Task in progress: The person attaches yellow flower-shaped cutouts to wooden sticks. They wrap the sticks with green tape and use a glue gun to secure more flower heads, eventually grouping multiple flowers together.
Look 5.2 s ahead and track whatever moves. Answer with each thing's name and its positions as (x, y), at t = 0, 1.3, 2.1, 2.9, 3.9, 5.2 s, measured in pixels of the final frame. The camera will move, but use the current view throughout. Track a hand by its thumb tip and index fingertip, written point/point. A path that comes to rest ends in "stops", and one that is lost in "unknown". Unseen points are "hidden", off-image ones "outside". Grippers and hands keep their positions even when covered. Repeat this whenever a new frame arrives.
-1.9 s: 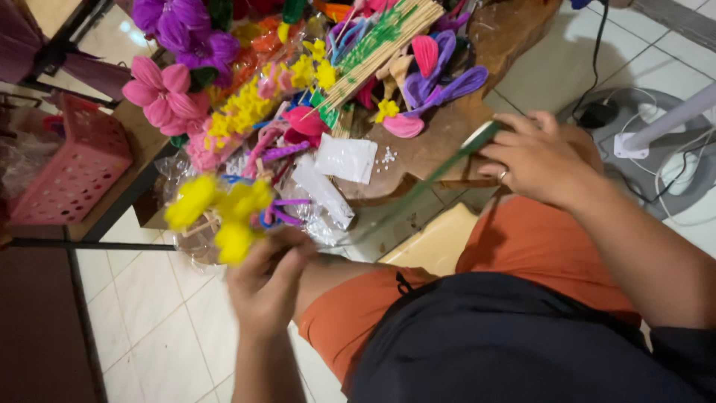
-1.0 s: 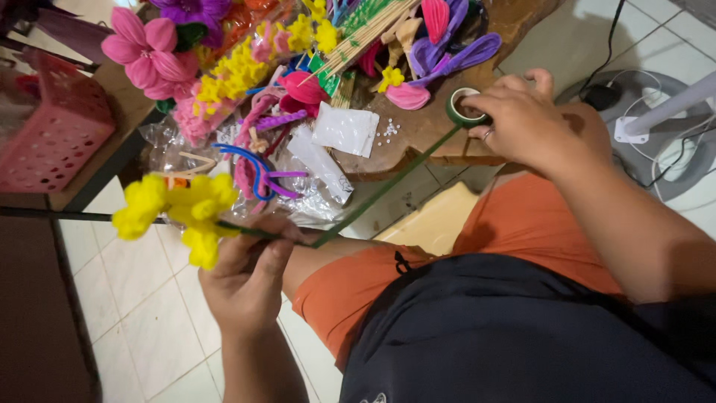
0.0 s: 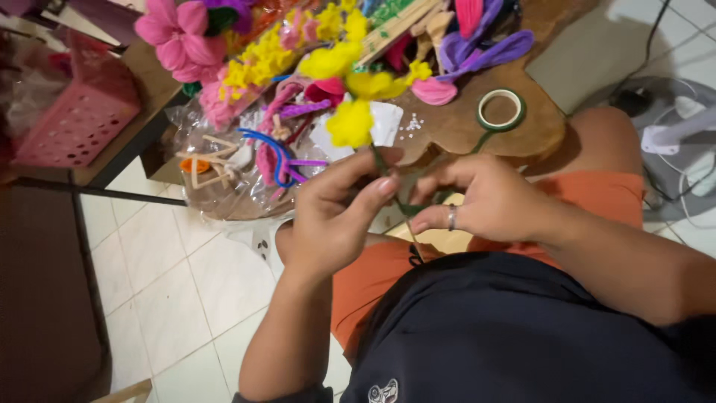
yellow flower sprig on green-wrapped stick: (367, 129) (409, 115) (377, 85) (386, 67) (401, 75) (396, 65)
left hand: (392, 180)/(395, 162) (428, 162)/(426, 148) (431, 154)/(427, 131) (424, 143)/(424, 115) (428, 148)/(423, 123) (443, 156)/(439, 127)
right hand: (411, 227)/(411, 205) (426, 184)/(424, 171) (438, 180)/(437, 167) (433, 176)/(431, 165) (433, 180)/(432, 171) (440, 175)/(441, 162)

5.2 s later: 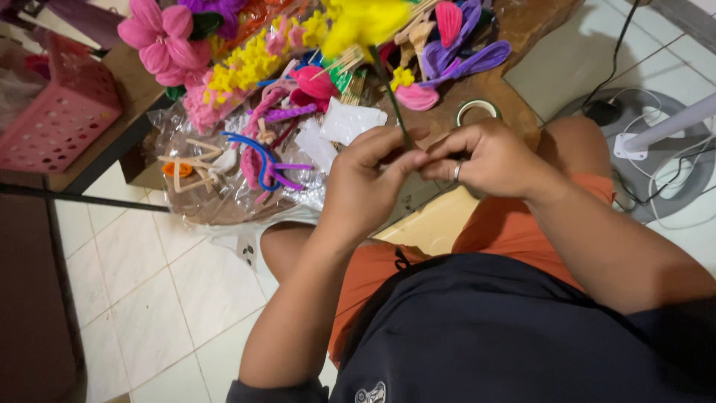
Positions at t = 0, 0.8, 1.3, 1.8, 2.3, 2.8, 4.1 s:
yellow flower sprig on green-wrapped stick: (380, 67) (515, 78) (316, 75) (293, 65) (325, 52) (428, 37) (453, 132)
left hand: (426, 155)/(422, 127) (451, 154)/(472, 139) (395, 142)/(402, 126) (399, 132)/(404, 110) (415, 133)/(429, 136) (417, 139)/(399, 81) (428, 154)/(437, 145)
right hand: (424, 175)/(425, 163) (437, 164)/(410, 133) (524, 93)/(514, 84) (426, 172)/(426, 144) (427, 161)/(418, 163) (417, 201)/(421, 187) (459, 166)/(454, 161)

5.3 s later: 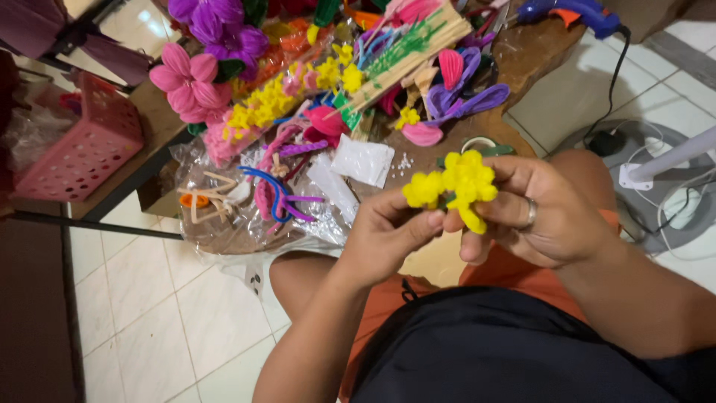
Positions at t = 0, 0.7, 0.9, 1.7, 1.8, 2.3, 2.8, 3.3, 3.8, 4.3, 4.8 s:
yellow flower sprig on green-wrapped stick: (453, 190) (455, 197) (450, 196) (404, 175) (405, 187) (461, 266) (432, 254) (425, 256) (428, 249) stops
blue glue gun: (573, 11) (573, 11) (573, 11) (573, 11) (573, 11) (591, 2) (630, 25) (656, 17) (700, 65) (667, 100) (650, 64)
left hand: (441, 217)/(448, 209) (441, 209)/(443, 196) (436, 206)/(439, 197) (387, 202)/(394, 226) (389, 211)/(394, 233) (434, 283)/(442, 274) (423, 274)/(430, 264) (419, 275)/(426, 269) (419, 270)/(425, 266) (421, 274)/(430, 266) (417, 268)/(427, 260)
right hand: (482, 205)/(456, 189) (472, 229)/(456, 211) (462, 231)/(452, 211) (623, 36)/(610, 36) (614, 8)/outside (592, 53)/(596, 35) (614, 78)/(613, 59) (630, 122)/(620, 55) (663, 144)/(638, 97) (668, 164)/(631, 119) (682, 122)/(632, 85)

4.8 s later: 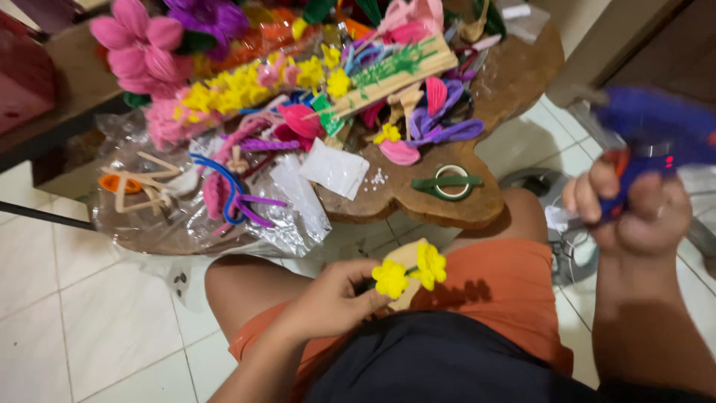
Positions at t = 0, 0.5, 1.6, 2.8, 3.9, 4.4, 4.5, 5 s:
yellow flower sprig on green-wrapped stick: (409, 272) (386, 232) (381, 222) (393, 231) (277, 133) (301, 46) (284, 33) (284, 50)
blue glue gun: (654, 132) (609, 166) (540, 232) (529, 237) (531, 68) stops
left hand: (392, 292)/(401, 285) (370, 258)/(380, 248) (360, 253)/(367, 238) (371, 259)/(374, 244) (262, 154)/(265, 137) (278, 64)/(279, 61) (266, 56)/(270, 56) (298, 83)/(306, 85)
right hand: (650, 186)/(607, 147) (615, 215)/(578, 176) (546, 256)/(516, 255) (547, 250)/(491, 243) unknown

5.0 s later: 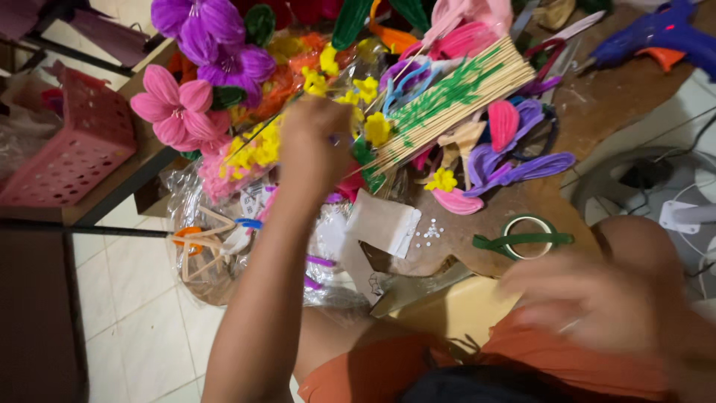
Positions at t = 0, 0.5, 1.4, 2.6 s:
small yellow flower head: (441, 180) (441, 180) (441, 180) (447, 331)
left hand: (327, 140)/(335, 144) (331, 179)/(332, 191) (429, 370)/(440, 330) (429, 343)/(437, 344)
right hand: (526, 319)/(506, 291) (443, 375)/(453, 372) (464, 318)/(451, 324) (443, 354)/(440, 326)

